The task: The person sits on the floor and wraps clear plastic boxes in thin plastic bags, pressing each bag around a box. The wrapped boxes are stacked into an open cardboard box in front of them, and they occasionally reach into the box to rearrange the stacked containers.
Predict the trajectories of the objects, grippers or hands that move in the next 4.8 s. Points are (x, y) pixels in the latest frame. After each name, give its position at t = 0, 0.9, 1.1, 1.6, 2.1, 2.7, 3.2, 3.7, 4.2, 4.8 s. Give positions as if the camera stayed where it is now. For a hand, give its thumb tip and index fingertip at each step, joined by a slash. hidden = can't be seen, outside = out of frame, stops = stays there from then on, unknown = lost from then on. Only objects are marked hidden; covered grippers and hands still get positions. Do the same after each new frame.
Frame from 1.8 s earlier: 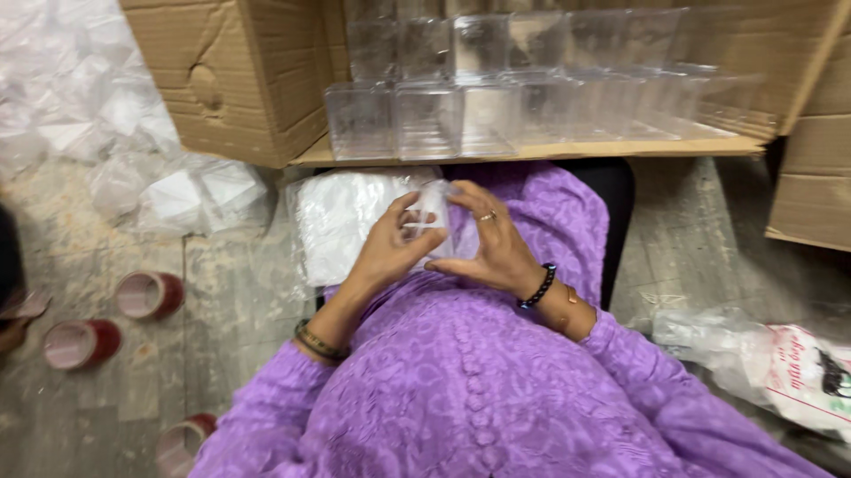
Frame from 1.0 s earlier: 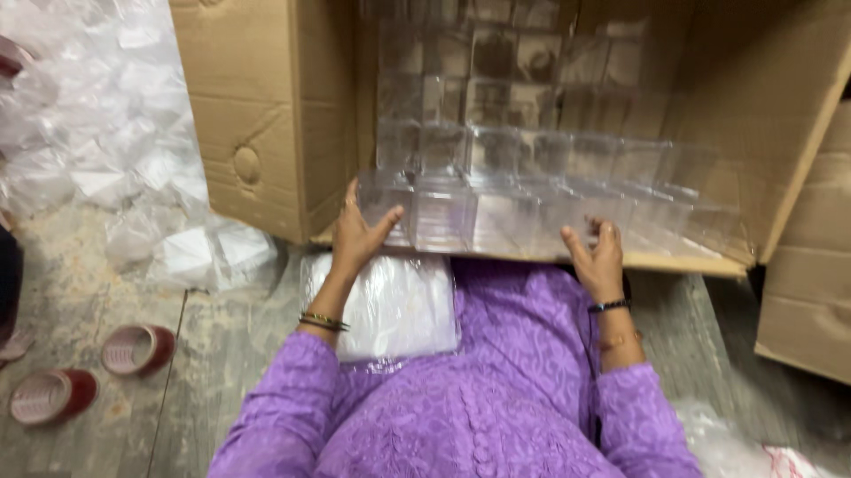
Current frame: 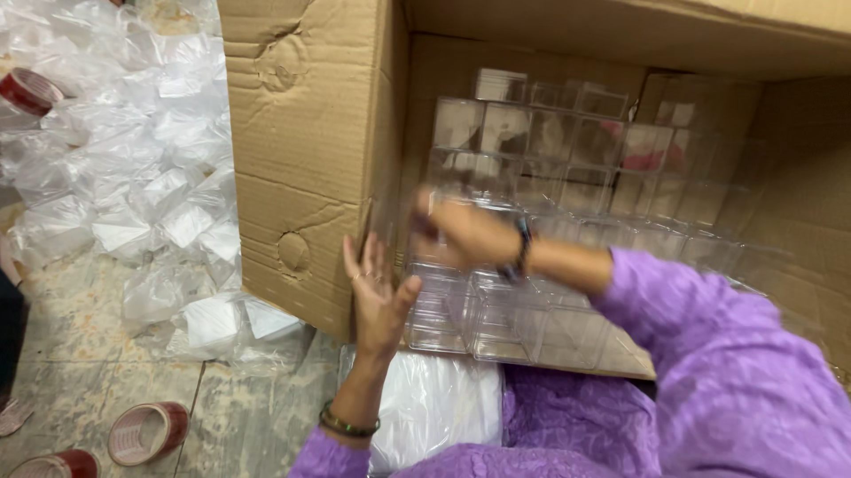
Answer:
clear plastic box half: (395, 226) (367, 341) (403, 330) (400, 342) (403, 334) (369, 340) (497, 399) (494, 418) stops
clear plastic box: hidden (722, 279) (752, 352) (692, 326) hidden hidden hidden hidden hidden hidden
clear plastic box lid: hidden hidden hidden hidden hidden (452, 172) (535, 380) (533, 420) (523, 427) (521, 427)
left hand: (416, 280)/(350, 234) (343, 354)/(350, 290) (390, 351)/(389, 276) (399, 358)/(376, 287) (387, 361)/(389, 281) (339, 361)/(359, 301) (507, 406)/(504, 336) (514, 451)/(502, 356) (507, 472)/(495, 375) (510, 474)/(501, 380)
right hand: (419, 244)/(418, 223) (685, 292)/(745, 266) (715, 354)/(787, 344) (663, 337)/(713, 319) (535, 221)/(545, 189) (465, 172)/(470, 150) (529, 403)/(541, 351) (513, 466)/(548, 388) outside/(543, 411) outside/(545, 405)

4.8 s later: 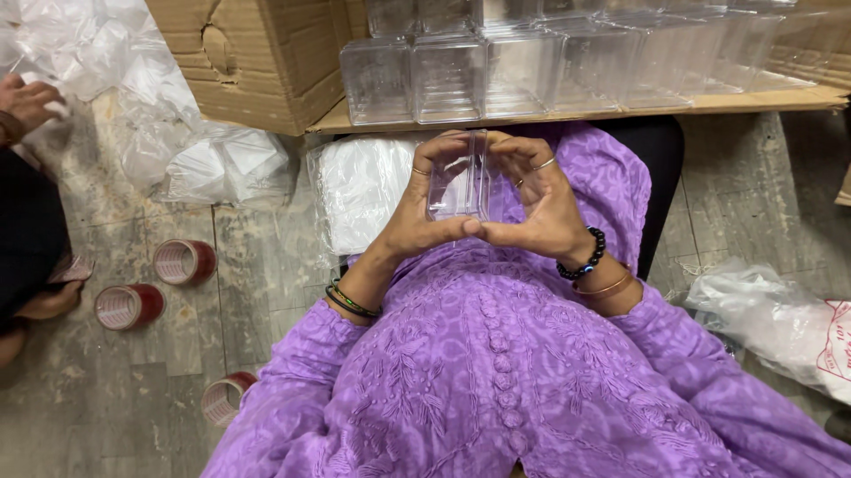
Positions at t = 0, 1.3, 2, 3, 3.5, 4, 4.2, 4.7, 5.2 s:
clear plastic box half: (455, 179) (440, 176) (722, 67) hidden hidden hidden hidden hidden hidden
clear plastic box lid: (479, 179) (465, 176) (742, 74) hidden hidden hidden hidden hidden hidden
clear plastic box half: hidden hidden hidden outside outside (326, 118) (332, 109) outside hidden
clear plastic box: hidden hidden hidden hidden outside outside outside (659, 53) (559, 104)
left hand: (473, 225)/(458, 144) (458, 177)/(438, 116) (387, 100)/(308, 50) (400, 116)/(342, 78) (373, 79)/(284, 39) (278, 118)/(299, 60) (305, 117)/(305, 63) outside (686, 462)/(795, 394)
right hand: (480, 231)/(497, 149) (473, 220)/(469, 141) (677, 124)/(739, 89) outside outside outside outside (653, 87)/(687, 23) (564, 138)/(586, 79)

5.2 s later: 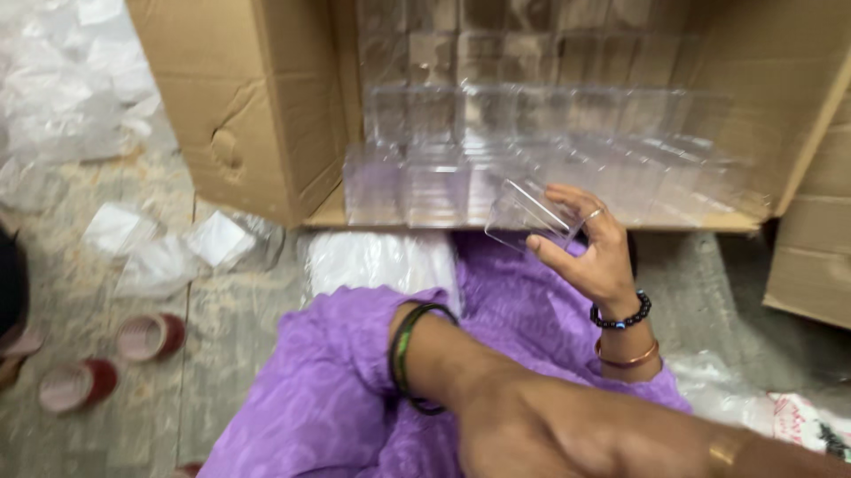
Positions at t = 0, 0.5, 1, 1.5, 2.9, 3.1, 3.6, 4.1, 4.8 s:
clear plastic box: (532, 219) (533, 262) (549, 269) (478, 281) (440, 287) (442, 296) (442, 298) (433, 282) (469, 279)
left hand: outside outside (452, 378)/(439, 270) (468, 297)/(461, 231) (456, 327)/(447, 231) (463, 340)/(459, 263) (461, 339)/(453, 256) (411, 231)/(436, 215) (471, 295)/(451, 220)
right hand: (535, 242)/(553, 197) (536, 285)/(552, 244) (537, 296)/(566, 251) (472, 316)/(487, 237) (453, 323)/(484, 247) (460, 337)/(486, 260) (461, 337)/(483, 265) (450, 329)/(447, 264) (483, 315)/(497, 249)

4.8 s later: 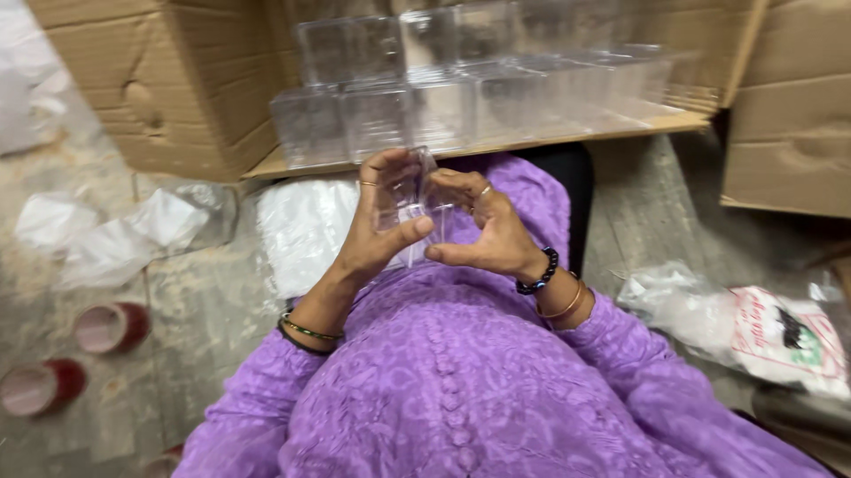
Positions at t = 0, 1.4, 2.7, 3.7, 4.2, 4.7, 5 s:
clear plastic box: (415, 202) (651, 113) hidden hidden hidden hidden hidden
packet of plastic bags: (312, 232) (312, 232) (331, 253) (336, 249) (323, 257) (326, 251) (303, 264)
bunch of thin white plastic bags: hidden hidden hidden hidden (356, 207) (360, 209) (425, 201)
left hand: (425, 225)/(397, 152) (265, 171)/(234, 156) (380, 242)/(331, 206) (393, 249)/(325, 203) (387, 239)/(305, 205) (389, 237)/(306, 199) (359, 229)/(315, 208)
right hand: (443, 247)/(448, 177) (595, 135)/(590, 136) (381, 206)/(394, 204) (381, 202)/(389, 199) (375, 192)/(377, 183) (373, 191)/(379, 192) (521, 112)/(514, 108)

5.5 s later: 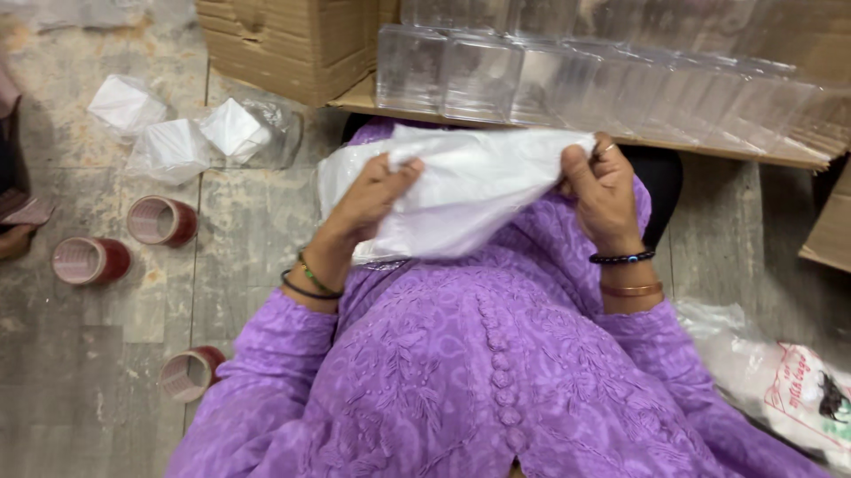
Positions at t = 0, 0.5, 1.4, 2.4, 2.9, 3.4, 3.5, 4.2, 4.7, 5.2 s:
bunch of thin white plastic bags: (472, 186) (368, 162) (406, 201) (443, 218) (460, 215) (469, 261) (540, 141) (485, 163) (420, 109) (440, 107)
left hand: (417, 166)/(430, 164) (310, 143)/(323, 142) (355, 178)/(331, 168) (447, 218)/(428, 221) (438, 221)/(428, 221) (383, 231)/(383, 245) (359, 148)/(369, 173) outside (383, 32)/(406, 25) (387, 58)/(409, 45)
right hand: (575, 153)/(573, 151) (762, 290)/(772, 299) (447, 198)/(437, 187) (490, 203)/(496, 203) (459, 236)/(458, 184) (538, 250)/(544, 256) (568, 199)/(559, 218) (509, 185)/(493, 204) (498, 164)/(512, 113) (527, 145)/(511, 133)

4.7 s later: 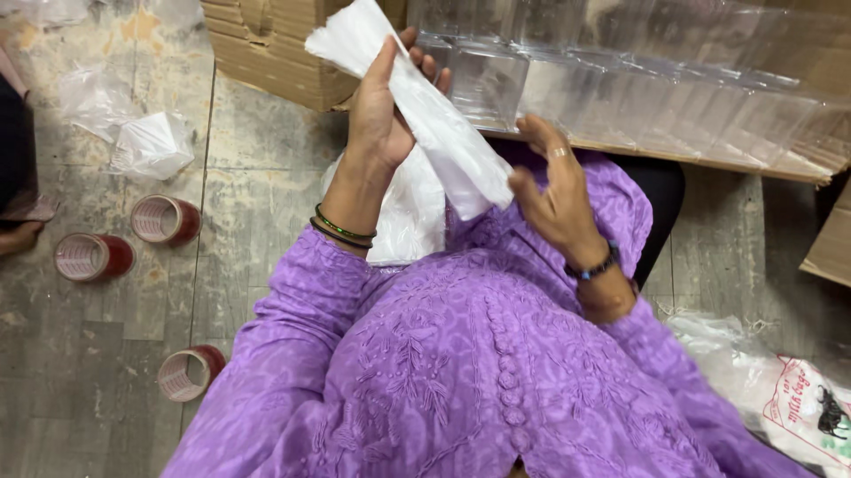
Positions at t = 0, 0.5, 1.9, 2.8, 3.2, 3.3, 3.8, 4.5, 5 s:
bunch of thin white plastic bags: (423, 117) (443, 116) (420, 187) (367, 218) (366, 120) (365, 103) (359, 140) (354, 226) (292, 267)
thin clear plastic bag: hidden hidden (452, 182) (424, 207) (430, 133) (415, 113) (406, 112) (381, 158) (316, 197)
clear plastic box: (418, 74) (418, 74) (418, 74) (418, 74) (418, 74) (418, 74) (376, 122) (396, 164) (320, 199)
left hand: (386, 38)/(410, 31) (389, 65)/(412, 52) (427, 146)/(422, 131) (377, 161)/(392, 161) (386, 89)/(390, 77) (387, 58)/(388, 46) (386, 98)/(392, 100) (365, 173)/(388, 171) (292, 197)/(310, 195)
right hand: (500, 176)/(516, 124) (530, 156)/(515, 143) (470, 139)/(468, 133) (468, 145)/(464, 151) (472, 64)/(475, 47) (470, 63)/(476, 48) (463, 77)/(463, 86) (436, 154)/(429, 160) (394, 170)/(394, 139)

